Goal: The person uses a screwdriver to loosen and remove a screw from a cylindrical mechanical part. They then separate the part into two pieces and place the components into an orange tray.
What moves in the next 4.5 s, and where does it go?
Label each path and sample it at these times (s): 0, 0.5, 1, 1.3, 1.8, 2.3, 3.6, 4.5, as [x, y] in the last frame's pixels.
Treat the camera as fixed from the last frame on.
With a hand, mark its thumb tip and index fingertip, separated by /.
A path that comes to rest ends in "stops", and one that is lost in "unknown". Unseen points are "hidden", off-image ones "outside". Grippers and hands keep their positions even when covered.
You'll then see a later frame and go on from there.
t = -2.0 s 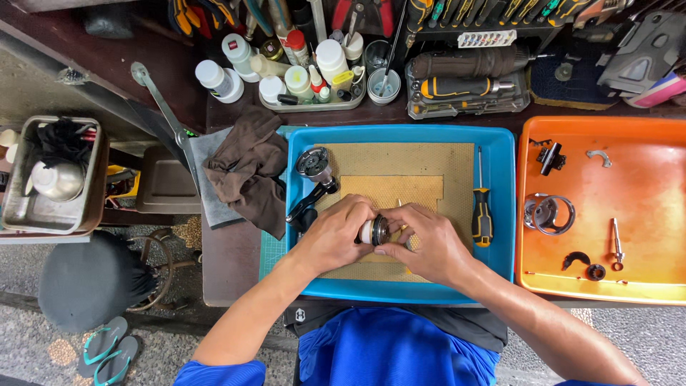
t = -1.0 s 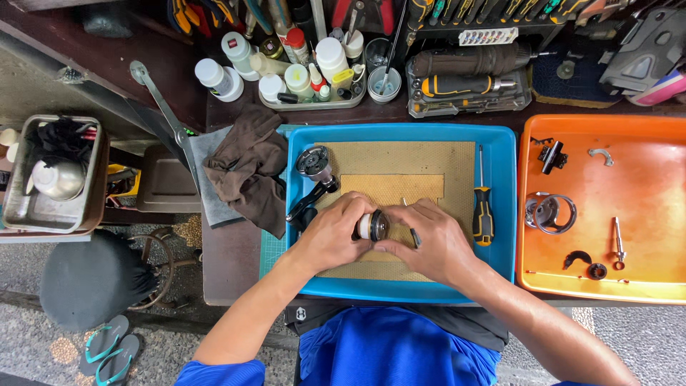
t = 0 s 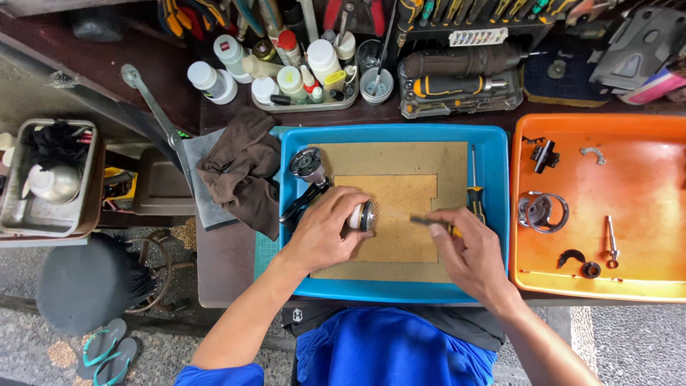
black and white cylindrical reel spool: [360, 217] [362, 216] [362, 217] [362, 217] [363, 221] [362, 220] [357, 208] [352, 195]
round silver metal disc: [369, 217] [372, 216] [371, 217] [372, 218] [380, 222] [391, 229] stops
thin metal retaining ring: hidden hidden hidden hidden [381, 221] [374, 218] [386, 228] [423, 211]
left hand: [373, 234]/[369, 199] [368, 232]/[370, 198] [368, 231]/[369, 197] [367, 232]/[369, 199] [369, 234]/[374, 204] [373, 235]/[372, 203] [370, 225]/[363, 188] [357, 216]/[359, 202]
right hand: [436, 228]/[429, 217] [430, 219]/[422, 215] [429, 219]/[421, 216] [430, 219]/[422, 216] [433, 225]/[421, 221] [423, 230]/[418, 217] [383, 250]/[394, 214] [421, 228]/[426, 195]

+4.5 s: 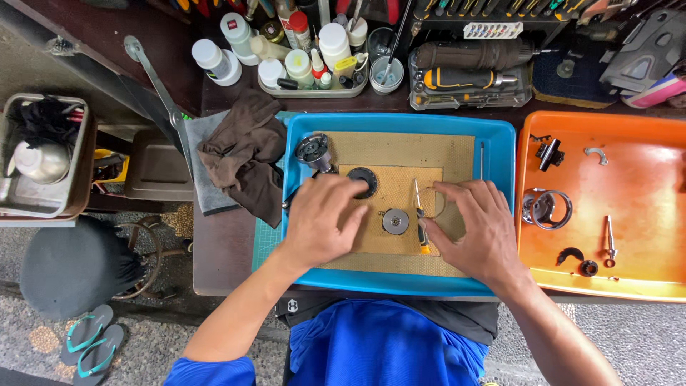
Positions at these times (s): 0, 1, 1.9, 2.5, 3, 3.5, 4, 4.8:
round silver metal disc: [396, 222] [399, 218] [404, 179] [398, 175] stops
thin metal retaining ring: [430, 203] [438, 230] [410, 205] stops
left hand: [364, 205]/[367, 191] [386, 229]/[416, 200] [390, 185]/[410, 166] [383, 233]/[383, 234] [375, 223]/[376, 229] [381, 211]/[373, 214] [403, 201]/[400, 199] [537, 243]/[523, 241]
right hand: [427, 220]/[435, 187] [433, 244]/[437, 216] [414, 221]/[415, 190] [404, 238]/[407, 240] [400, 229]/[409, 233] [399, 214]/[407, 219] [414, 219]/[428, 221] [545, 268]/[554, 261]

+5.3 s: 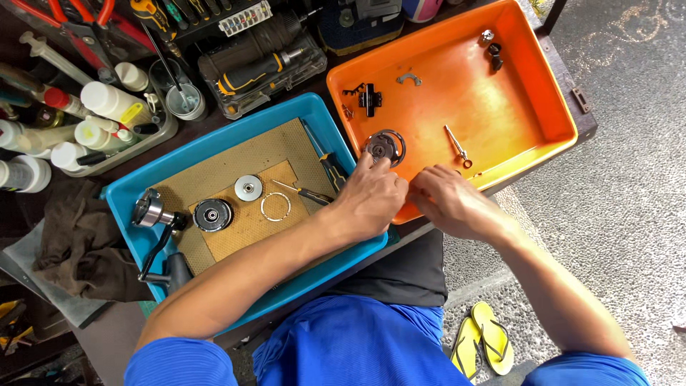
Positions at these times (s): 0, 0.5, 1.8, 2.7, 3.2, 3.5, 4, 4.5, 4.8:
left hand: [395, 199]/[393, 196] [399, 200]/[389, 194] [264, 237]/[265, 229] [373, 206]/[366, 204] [393, 192]/[389, 192] [373, 183]/[365, 180] [239, 235]/[236, 236] [256, 230]/[258, 232] [234, 233]/[237, 225]
right hand: [413, 201]/[420, 198] [408, 202]/[414, 200] [304, 230]/[303, 229] [406, 199]/[411, 195] [409, 200]/[414, 199] [409, 193]/[413, 191] [281, 242]/[281, 244] [276, 241]/[286, 239] [288, 220]/[292, 226]

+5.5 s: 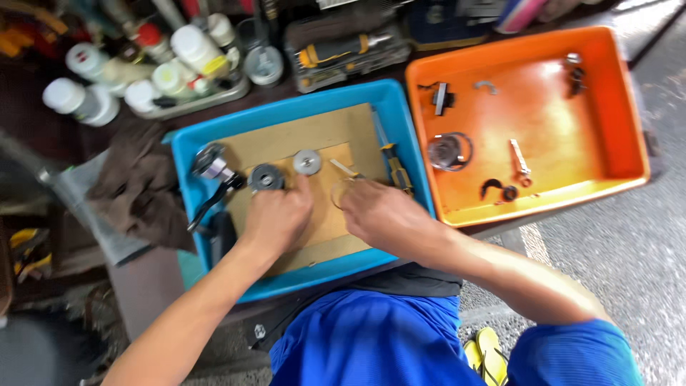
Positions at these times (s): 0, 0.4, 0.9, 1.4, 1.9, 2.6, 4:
black and white cylindrical reel spool: [267, 179] [267, 179] [267, 179] [267, 179] [267, 179] [267, 179] [258, 150]
thin metal retaining ring: [342, 194] [470, 188] [463, 184] [467, 186] [459, 186] [449, 185] [449, 185]
left hand: [296, 196]/[297, 191] [412, 202]/[404, 193] [451, 188]/[449, 188] [450, 177]/[454, 174] [259, 148]/[258, 152] [260, 214]/[224, 184] [264, 164]/[251, 136]
right hand: [352, 208]/[354, 211] [474, 210]/[481, 204] [482, 199]/[480, 192] [473, 193]/[472, 182] [427, 185]/[428, 172] [307, 180]/[300, 152] [314, 179]/[300, 152]

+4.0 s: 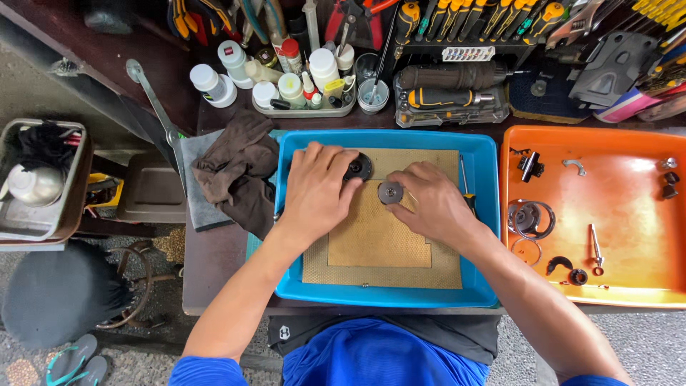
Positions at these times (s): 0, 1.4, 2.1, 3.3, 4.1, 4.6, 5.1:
round silver metal disc: [390, 192] [391, 205] [391, 206] [385, 200] stops
left hand: [359, 181]/[357, 154] [388, 222]/[393, 188] [392, 226]/[393, 195] [387, 212]/[382, 178] [377, 201]/[380, 190] stops
right hand: [393, 206]/[389, 179] [389, 220]/[396, 191] [391, 219]/[398, 198] [395, 217]/[393, 180] [392, 215]/[398, 186] [393, 208]/[400, 205] [402, 201]/[400, 200]

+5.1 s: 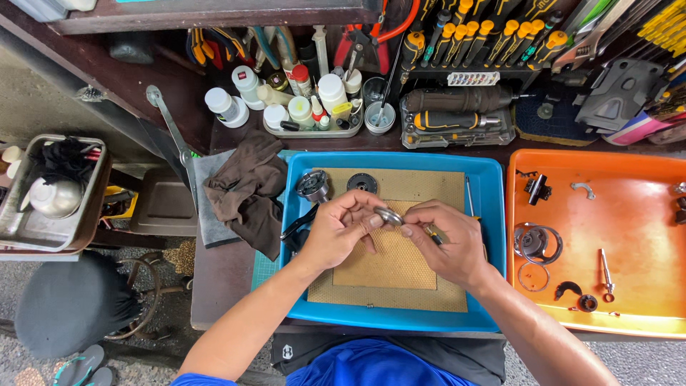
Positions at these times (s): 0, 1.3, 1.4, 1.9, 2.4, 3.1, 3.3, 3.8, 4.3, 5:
left hand: [381, 219]/[385, 208] [382, 228]/[395, 199] [382, 229]/[395, 199] [393, 245]/[400, 206] [399, 252]/[396, 216] [390, 232]/[382, 202] [390, 232]/[385, 204] [390, 234]/[385, 205] [390, 230]/[386, 200] [380, 224]/[382, 227]
right hand: [405, 222]/[403, 222] [398, 228]/[405, 206] [398, 227]/[406, 205] [394, 236]/[406, 208] [396, 240]/[399, 213] [409, 232]/[403, 227] [408, 228]/[400, 228] [406, 229]/[398, 229] [410, 223]/[403, 222] [405, 222]/[405, 228]

